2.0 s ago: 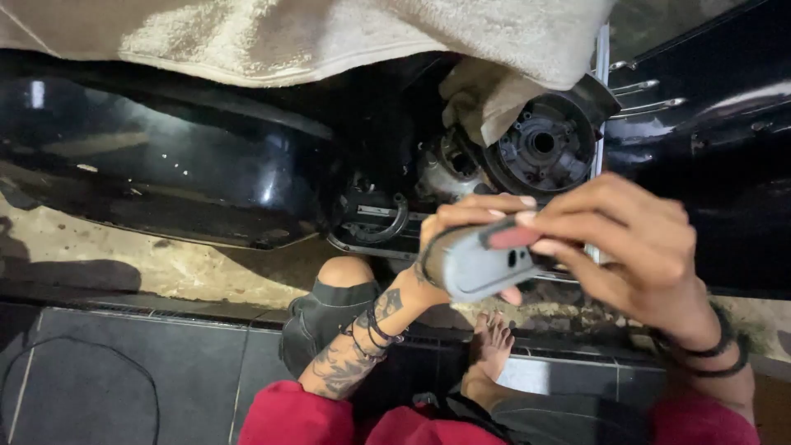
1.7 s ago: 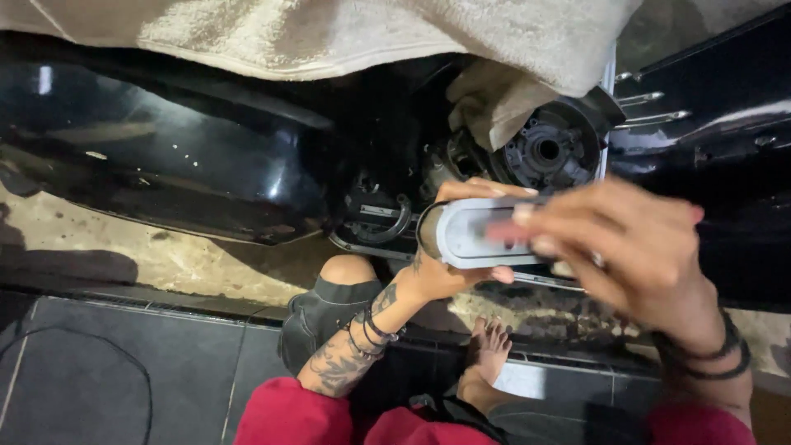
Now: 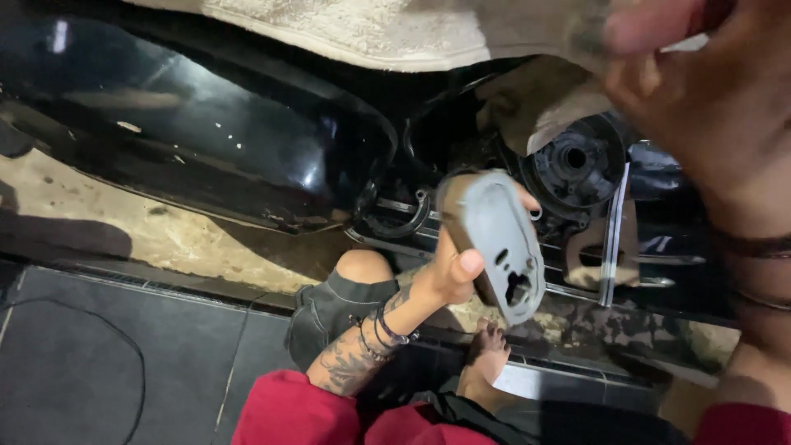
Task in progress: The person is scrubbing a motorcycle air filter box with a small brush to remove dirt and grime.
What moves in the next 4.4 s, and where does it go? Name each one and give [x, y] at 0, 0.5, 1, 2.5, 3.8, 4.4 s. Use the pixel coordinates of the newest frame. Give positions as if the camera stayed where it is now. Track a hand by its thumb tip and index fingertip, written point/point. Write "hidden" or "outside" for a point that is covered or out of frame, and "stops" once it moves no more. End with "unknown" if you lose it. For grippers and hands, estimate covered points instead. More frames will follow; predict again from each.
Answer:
gray oval air filter: [497, 245] [507, 251] [502, 246] [535, 270] [525, 264] [478, 233]
red-handled small brush: [674, 25] [675, 100] [677, 183] [684, 219] [556, 260] [531, 299]
left hand: [477, 264]/[530, 200] [478, 253]/[547, 217] [474, 241]/[519, 187] [518, 270]/[554, 238] [514, 264]/[534, 228] [442, 224]/[489, 189]

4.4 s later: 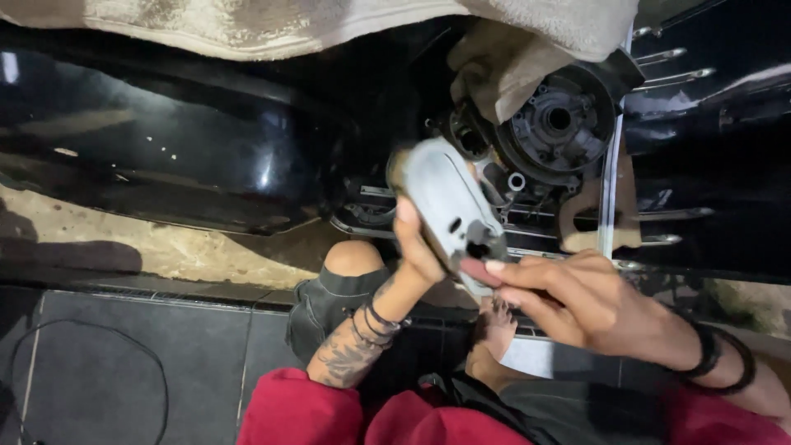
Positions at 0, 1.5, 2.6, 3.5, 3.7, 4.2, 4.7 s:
gray oval air filter: [447, 213] [495, 252] [497, 254] [484, 227] [484, 227] [486, 234] [484, 239]
red-handled small brush: [494, 274] [599, 203] [627, 202] [525, 237] [533, 217] [525, 241] [525, 247]
left hand: [406, 208]/[456, 166] [487, 205]/[521, 214] [499, 215]/[532, 223] [472, 235]/[481, 187] [468, 237]/[486, 182] [478, 250]/[498, 213] [481, 262]/[494, 209]
right hand: [506, 293]/[500, 264] [550, 205]/[572, 210] [580, 220]/[571, 210] [533, 258]/[538, 223] [538, 245]/[542, 212] [537, 259]/[531, 219] [539, 264]/[533, 229]

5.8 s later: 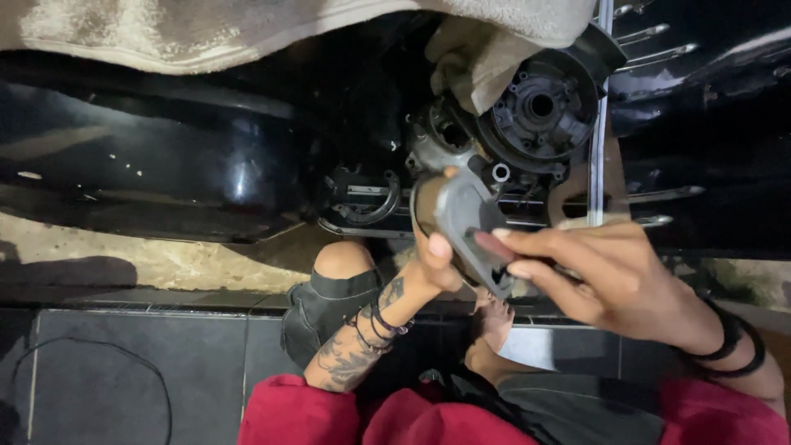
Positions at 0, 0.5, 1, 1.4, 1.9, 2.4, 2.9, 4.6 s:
gray oval air filter: [463, 231] [451, 213] [445, 211] [451, 217] [479, 229] [480, 242] [481, 231] [452, 199]
red-handled small brush: [513, 253] [508, 255] [503, 245] [521, 240] [515, 238] [547, 257] [595, 218] hidden
left hand: [447, 241]/[461, 179] [430, 226]/[438, 168] [428, 227]/[436, 168] [424, 231]/[445, 178] [458, 236]/[483, 183] [467, 197]/[491, 212] [458, 185]/[510, 193] [403, 154]/[477, 149]
right hand: [523, 270]/[509, 233] [518, 279]/[508, 235] [506, 262]/[509, 229] [509, 246]/[507, 219] [514, 251]/[518, 225] [537, 241]/[501, 245] [554, 240]/[532, 235] unknown

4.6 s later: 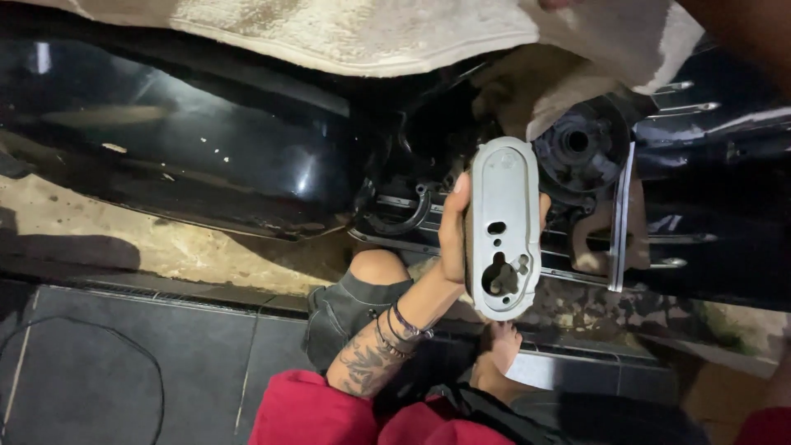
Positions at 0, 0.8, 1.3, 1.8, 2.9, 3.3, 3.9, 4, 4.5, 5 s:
gray oval air filter: [503, 229] [507, 232] [498, 238] [496, 253] [533, 272] [454, 229] [467, 241] [463, 246] [458, 248] [455, 244]
red-handled small brush: hidden hidden [590, 266] [559, 253] [611, 239] [535, 276] [518, 289] [540, 263] [543, 266] [568, 260]
left hand: [460, 179]/[533, 184] [465, 184]/[536, 181] [461, 216]/[515, 199] [529, 291]/[515, 205] [539, 266]/[558, 219] [466, 239]/[459, 194] [406, 264]/[474, 215] [402, 264]/[473, 218] [388, 266]/[464, 218] [393, 263]/[458, 213]

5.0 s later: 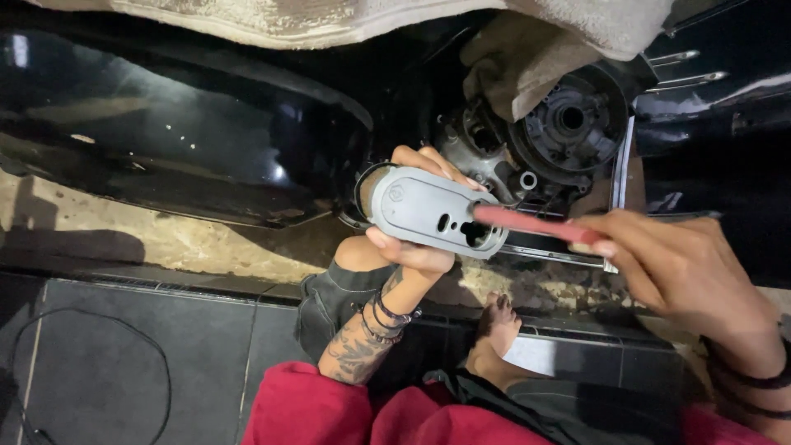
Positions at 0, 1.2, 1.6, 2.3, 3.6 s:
gray oval air filter: [434, 211] [440, 208] [438, 208] [426, 195] [490, 197]
red-handled small brush: [556, 229] [540, 236] [540, 242] [547, 245] [528, 218]
left hand: [370, 232]/[437, 181] [377, 220]/[440, 166] [372, 218]/[444, 175] [353, 186]/[416, 134] [503, 201]/[488, 166]
right hand: [607, 243]/[585, 219] [587, 270]/[536, 226] [595, 271]/[544, 230] [601, 264]/[552, 241] [650, 179]/[660, 144]

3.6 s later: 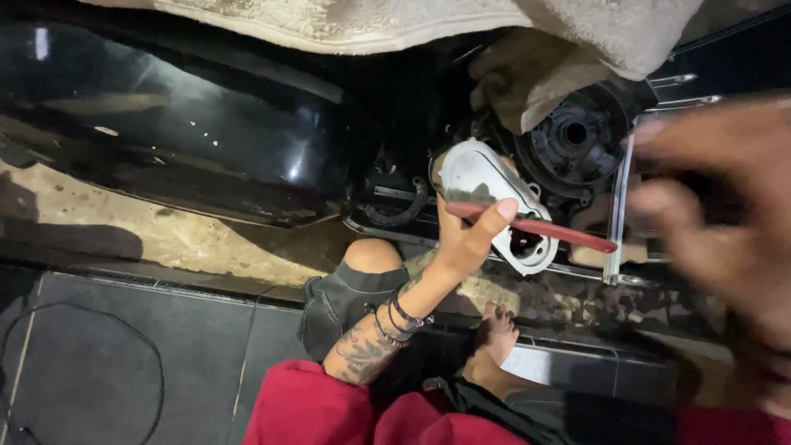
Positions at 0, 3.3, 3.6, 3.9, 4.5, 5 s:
gray oval air filter: [493, 204] [465, 211] [470, 208] [468, 207] [490, 222] [479, 211]
red-handled small brush: [530, 225] [501, 235] [506, 230] [508, 225] [589, 227] [536, 220]
left hand: [506, 208]/[492, 173] [467, 213]/[486, 192] [469, 209]/[466, 224] [475, 212]/[472, 227] [452, 216]/[502, 175] [436, 208]/[491, 176]

